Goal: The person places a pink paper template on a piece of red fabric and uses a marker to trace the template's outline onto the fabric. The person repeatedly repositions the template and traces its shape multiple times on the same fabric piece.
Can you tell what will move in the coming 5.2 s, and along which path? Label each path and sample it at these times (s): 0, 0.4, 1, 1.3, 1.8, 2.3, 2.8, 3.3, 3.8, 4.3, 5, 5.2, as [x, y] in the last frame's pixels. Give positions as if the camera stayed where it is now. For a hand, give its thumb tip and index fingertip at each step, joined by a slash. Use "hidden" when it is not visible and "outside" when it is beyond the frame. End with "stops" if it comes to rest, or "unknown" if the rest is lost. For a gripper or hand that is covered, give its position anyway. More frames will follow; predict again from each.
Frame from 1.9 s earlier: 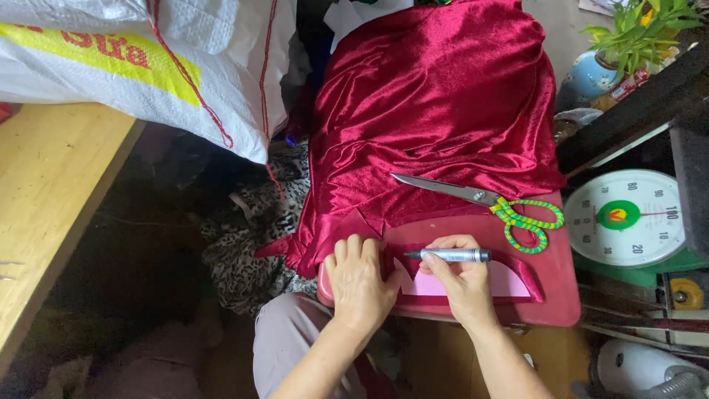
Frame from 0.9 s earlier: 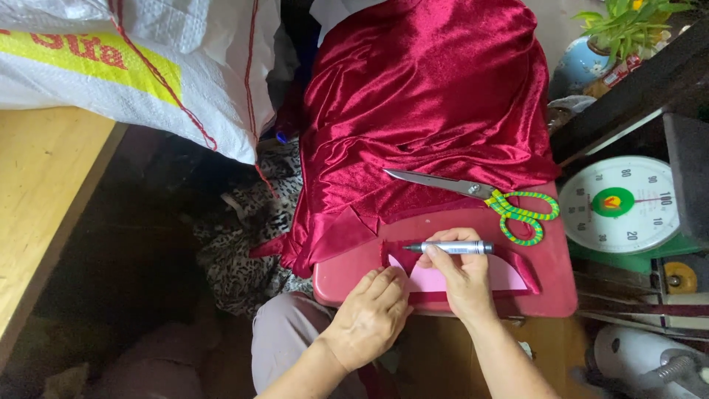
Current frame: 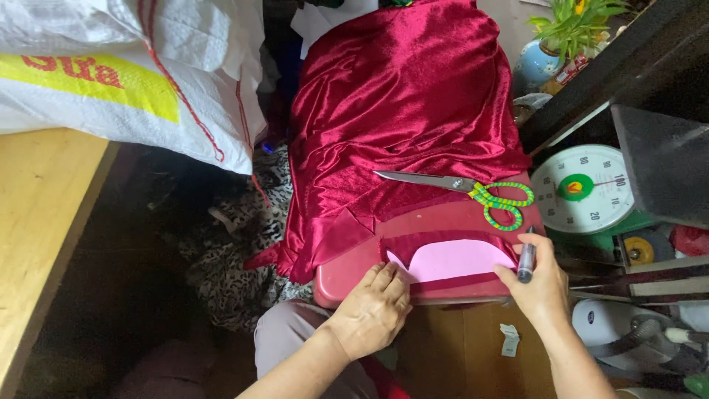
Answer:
black and silver marker: [526, 259] [540, 261] [369, 303] [470, 249] [425, 252] [419, 249] [418, 246] [431, 246] [427, 246] [436, 244] [439, 263] [440, 259]
pink paper template: [452, 259] [455, 250] hidden hidden hidden hidden hidden hidden hidden hidden [324, 308] [323, 307]
small red fabric piece: [449, 262] [450, 264] [372, 259] [362, 280] [361, 286] [358, 285] [360, 282] [367, 274] [364, 270] stops
left hand: [411, 306]/[406, 291] [407, 308]/[407, 282] [393, 313]/[409, 290] [390, 315]/[406, 292] [392, 317]/[408, 297] [388, 314]/[401, 294] [388, 315]/[402, 297] [388, 315]/[401, 297] [400, 310]/[393, 307] stops
right hand: [497, 270]/[522, 241] [513, 258]/[533, 238] [343, 306]/[353, 284] [448, 250]/[461, 230] [413, 262]/[413, 238] [407, 260]/[407, 236] [407, 260]/[406, 232] [415, 255]/[420, 231] [410, 255]/[417, 231] [420, 251]/[425, 228] [424, 269]/[429, 248] [425, 267]/[430, 246]

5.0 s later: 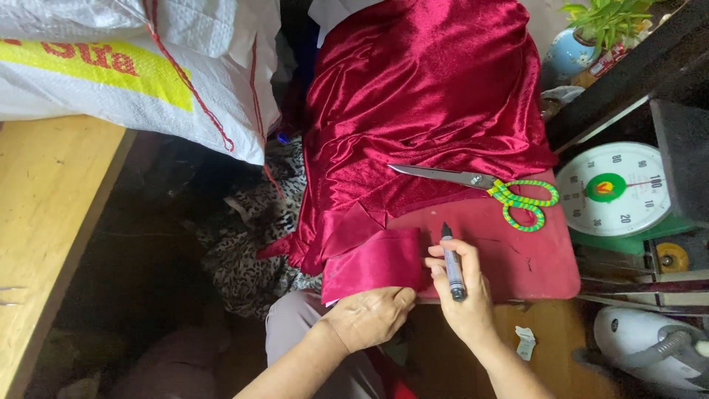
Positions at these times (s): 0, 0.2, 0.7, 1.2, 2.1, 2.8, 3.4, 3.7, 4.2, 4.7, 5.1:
black and silver marker: [452, 263] [453, 259] [441, 262] [487, 246] [507, 207] [556, 241] [542, 225] [528, 240] [536, 244] [552, 257] [549, 260]
pink paper template: [332, 303] [332, 301] [337, 304] [407, 243] [402, 280] [463, 269] [475, 262] [472, 260] [429, 221] stops
small red fabric piece: [373, 265] [375, 263] [374, 266] [440, 234] [448, 243] [472, 249] [472, 249] [472, 249] [472, 249] [472, 249] [478, 261]
left hand: [411, 305]/[400, 309] [412, 305]/[398, 308] [404, 310]/[404, 307] [418, 296]/[426, 278] [408, 294]/[428, 282] [415, 295]/[425, 279] [416, 283]/[414, 288] [411, 282]/[410, 291] [388, 212]/[378, 213] [400, 271]/[399, 262] [436, 296]/[435, 280]
right hand: [437, 268]/[442, 247] [438, 267]/[443, 245] [402, 295]/[430, 246] [461, 255]/[482, 229] [468, 216]/[515, 185] [518, 238]/[568, 221] [524, 257]/[534, 221] [509, 268]/[524, 223] [513, 259]/[524, 229] [533, 274]/[544, 243] [531, 272]/[539, 249]

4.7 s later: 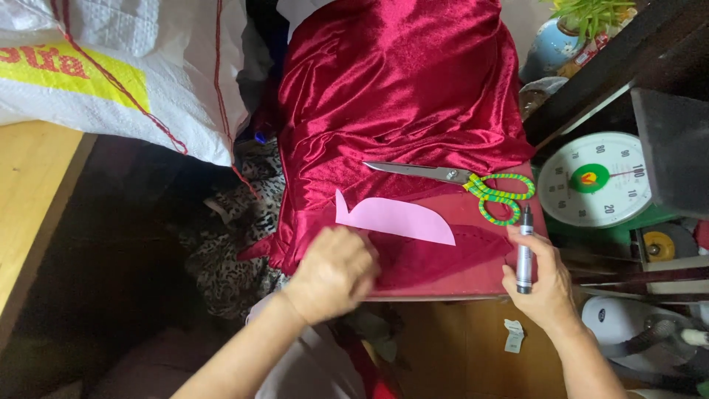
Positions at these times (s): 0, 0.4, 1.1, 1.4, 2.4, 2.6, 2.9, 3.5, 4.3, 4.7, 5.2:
black and silver marker: [524, 252] [522, 255] [540, 266] [551, 254] [533, 252] [527, 254] [505, 273] [539, 221] [483, 269] [475, 266] [472, 263]
small red fabric piece: [434, 254] [438, 260] [447, 258] [446, 259] [432, 259] [419, 262] [460, 247] [454, 201] [397, 254] [392, 258] [392, 258]
left hand: [369, 271]/[368, 263] [407, 295]/[406, 279] [444, 303]/[456, 284] [431, 302]/[430, 293] [500, 299]/[493, 258] [479, 258]/[484, 242] [463, 228]/[465, 201] [404, 192]/[385, 153] [331, 269]/[332, 272] [336, 270]/[324, 242] [292, 312]/[302, 286]
right hand: [506, 270]/[516, 238] [505, 268]/[511, 244] [522, 279]/[521, 257] [512, 263]/[537, 247] [502, 261]/[522, 241] [496, 261]/[523, 235] [454, 286]/[502, 260] [509, 224]/[532, 211] [456, 276]/[468, 266] [450, 275]/[462, 263] [446, 273]/[461, 261]

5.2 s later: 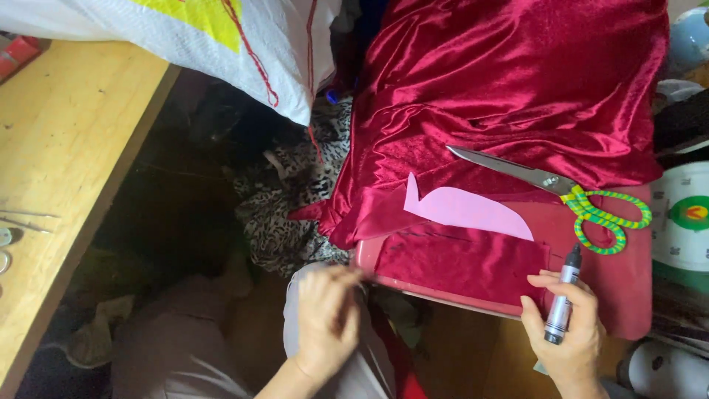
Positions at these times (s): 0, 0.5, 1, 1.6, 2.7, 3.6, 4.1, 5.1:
black and silver marker: [563, 296] [463, 271] [424, 271] [422, 271] [472, 250] [438, 262] [449, 259] [445, 276]
left hand: [348, 299]/[363, 274] [382, 316]/[387, 286] [381, 316]/[387, 289] [376, 319]/[385, 294] [376, 319]/[386, 297] [384, 306]/[388, 277] [382, 305]/[388, 278] [405, 312]/[398, 268]
right hand: [525, 297]/[551, 290] [439, 274]/[433, 268] [411, 277]/[418, 267] [408, 277]/[413, 269] [459, 247]/[474, 241] [421, 265]/[435, 255] [432, 257]/[443, 253] [431, 271]/[446, 273]

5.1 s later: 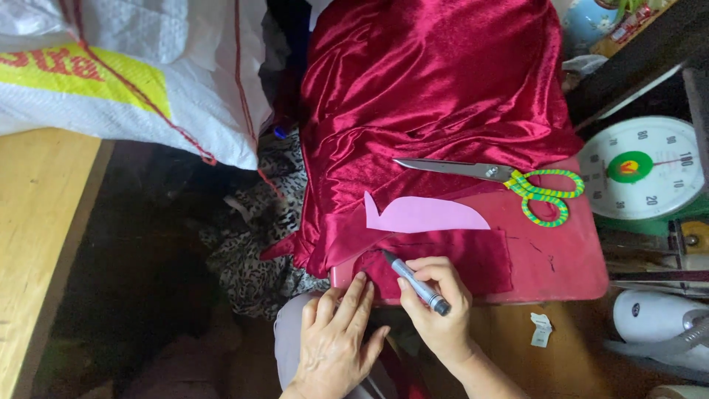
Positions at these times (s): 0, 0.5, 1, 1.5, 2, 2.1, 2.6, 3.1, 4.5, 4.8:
black and silver marker: [417, 283] [416, 282] [511, 275] [527, 277] [477, 315] [448, 339] outside [448, 387] [508, 291] [511, 257]
pink paper template: [427, 215] [427, 215] [430, 216] [440, 181] [379, 292] [371, 309] outside outside [434, 315] [430, 274]
left hand: [388, 327]/[372, 285] [373, 331]/[361, 304] [424, 219]/[419, 185] [429, 178]/[411, 177] [356, 299]/[345, 311] [350, 317]/[342, 329] outside/[283, 377] [313, 386]/[311, 384] [378, 316]/[382, 308] [395, 347]/[396, 321]
right hand: [402, 280]/[416, 279] [403, 283]/[415, 280] [489, 280]/[497, 260] [507, 283]/[513, 263] [436, 336]/[456, 295] [405, 362]/[429, 322] outside outside/[425, 382] [481, 313]/[494, 289] [482, 277]/[497, 254]

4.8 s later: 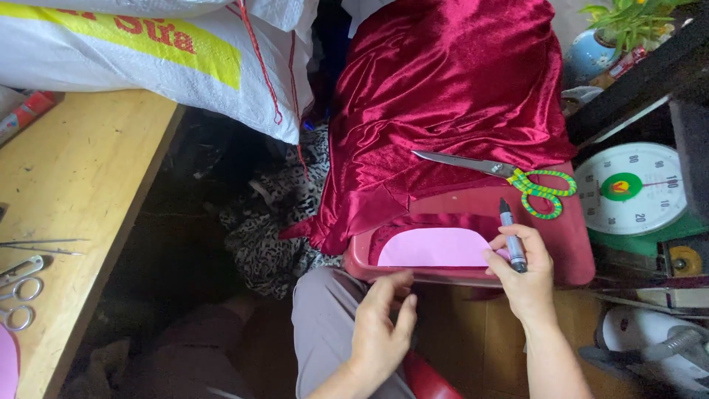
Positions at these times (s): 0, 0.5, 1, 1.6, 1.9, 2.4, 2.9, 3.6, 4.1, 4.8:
black and silver marker: [513, 236] [506, 231] [499, 232] [497, 231] [495, 231] [497, 232] [477, 254] [509, 237] [508, 233] [501, 222]
pink paper template: [441, 248] [438, 244] [432, 244] [431, 241] [431, 240] [431, 241] [426, 237] [434, 240] stops
left hand: [410, 299]/[412, 277] [420, 307]/[422, 282] [411, 302]/[406, 267] [411, 294]/[403, 255] [410, 294]/[404, 254] [410, 290]/[403, 252] [409, 289]/[404, 251] [406, 284]/[404, 251] [404, 288]/[404, 254] [404, 288]/[404, 257]
right hand: [486, 254]/[500, 233] [481, 248]/[493, 227] [476, 249]/[487, 230] [475, 247]/[486, 228] [475, 248]/[483, 228] [475, 249]/[487, 228] [465, 256]/[465, 251] [482, 248]/[498, 231] [481, 245]/[496, 228] [485, 227]/[494, 213]

